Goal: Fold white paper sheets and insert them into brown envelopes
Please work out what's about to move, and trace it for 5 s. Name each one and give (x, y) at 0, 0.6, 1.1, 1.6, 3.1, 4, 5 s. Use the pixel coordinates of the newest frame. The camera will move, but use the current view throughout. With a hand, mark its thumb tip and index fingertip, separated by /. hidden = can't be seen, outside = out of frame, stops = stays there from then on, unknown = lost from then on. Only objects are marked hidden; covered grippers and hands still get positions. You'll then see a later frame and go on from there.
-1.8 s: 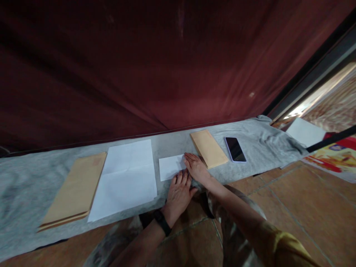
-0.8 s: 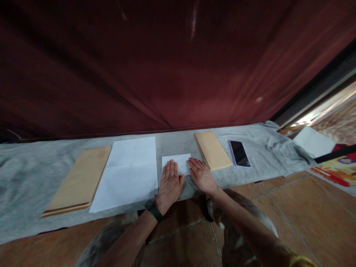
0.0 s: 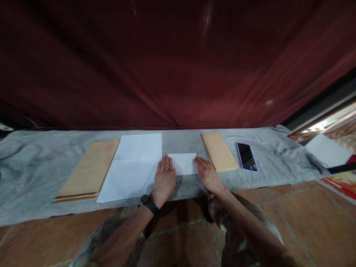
left hand: (173, 170)/(171, 159) (184, 174)/(184, 161) (182, 173)/(177, 159) (186, 172)/(186, 159) (188, 186)/(182, 169) (185, 184)/(179, 168) (196, 189)/(196, 174)
right hand: (199, 169)/(194, 161) (183, 169)/(181, 159) (188, 166)/(189, 155) (191, 166)/(193, 154) (191, 169)/(187, 160) (201, 167)/(194, 159) (195, 164)/(190, 156)

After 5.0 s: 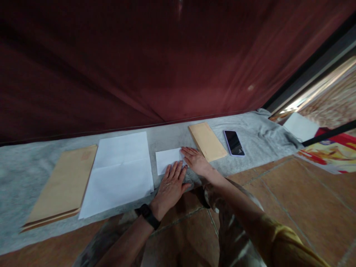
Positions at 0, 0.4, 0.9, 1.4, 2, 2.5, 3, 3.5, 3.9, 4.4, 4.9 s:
folded white paper: (171, 161) (171, 161) (171, 161) (171, 161) (172, 160) (175, 159) (175, 153) (176, 150) (172, 155) (174, 159) (175, 158)
left hand: (189, 183)/(187, 169) (188, 178)/(186, 164) (173, 168)/(169, 155) (163, 167)/(163, 157) (158, 159)/(157, 154) (157, 158)/(158, 155) (157, 154)/(164, 155) (170, 161)/(169, 158) (164, 164)/(163, 158) (163, 165)/(160, 154) (178, 172)/(179, 160)
right hand: (185, 159)/(180, 152) (186, 161)/(180, 151) (186, 166)/(182, 152) (182, 171)/(176, 159) (176, 172)/(170, 166) (173, 173)/(169, 161) (179, 165)/(173, 154) (185, 152)/(185, 152) (189, 152)/(189, 150) (189, 160)/(188, 158) (190, 159)/(190, 160)

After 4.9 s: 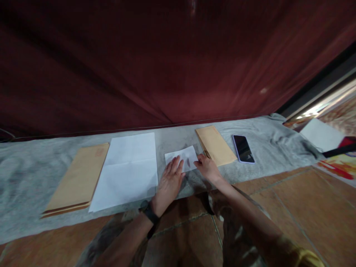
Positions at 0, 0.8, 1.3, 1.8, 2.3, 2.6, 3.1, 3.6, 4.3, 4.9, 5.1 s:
left hand: (183, 175)/(185, 163) (187, 190)/(179, 172) (189, 190)/(183, 172) (180, 176)/(174, 163) (179, 169)/(171, 156) (179, 169)/(170, 156) (176, 169)/(170, 156) (176, 170)/(170, 156) (165, 171)/(168, 162) (185, 182)/(183, 168) (182, 177)/(180, 164)
right hand: (196, 162)/(196, 163) (198, 164)/(198, 165) (195, 162)/(194, 159) (183, 170)/(180, 160) (184, 170)/(187, 155) (189, 168)/(190, 154) (196, 164)/(191, 154) (185, 168)/(183, 157) (192, 165)/(187, 155) (184, 166)/(180, 157) (184, 166)/(181, 157)

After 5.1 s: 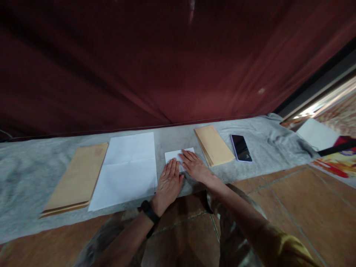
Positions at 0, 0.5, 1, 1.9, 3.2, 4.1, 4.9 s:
left hand: (181, 176)/(179, 163) (178, 166)/(174, 155) (173, 165)/(169, 155) (186, 186)/(183, 177) (184, 186)/(177, 173) stops
right hand: (183, 165)/(180, 156) (183, 164)/(180, 155) (187, 164)/(185, 153) (176, 171)/(171, 167) (173, 164)/(170, 155) (189, 164)/(191, 153) (194, 163)/(192, 155)

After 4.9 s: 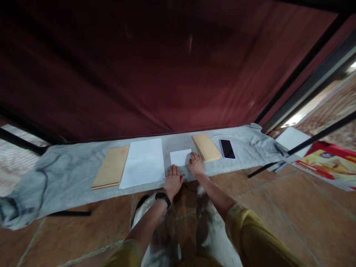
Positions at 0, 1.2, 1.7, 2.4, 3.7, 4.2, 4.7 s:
right hand: (191, 160)/(190, 154) (191, 160)/(189, 154) (191, 160)/(189, 154) (188, 165)/(185, 159) (191, 171)/(192, 163) (182, 169)/(181, 163) (185, 167)/(185, 160)

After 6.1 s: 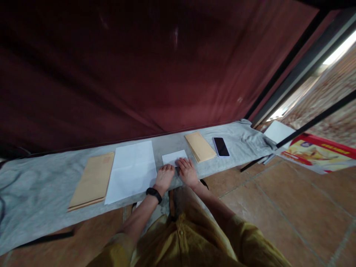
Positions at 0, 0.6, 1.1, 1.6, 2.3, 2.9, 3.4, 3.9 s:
left hand: (170, 171)/(173, 170) (162, 163)/(158, 161) (165, 171)/(166, 170) (165, 168)/(165, 164) (164, 166)/(165, 162) (163, 161)/(164, 156) (177, 181)/(178, 171) (180, 183)/(180, 171)
right hand: (181, 170)/(177, 162) (180, 159)/(177, 161) (185, 162)/(184, 161) (186, 163)/(189, 165) unknown

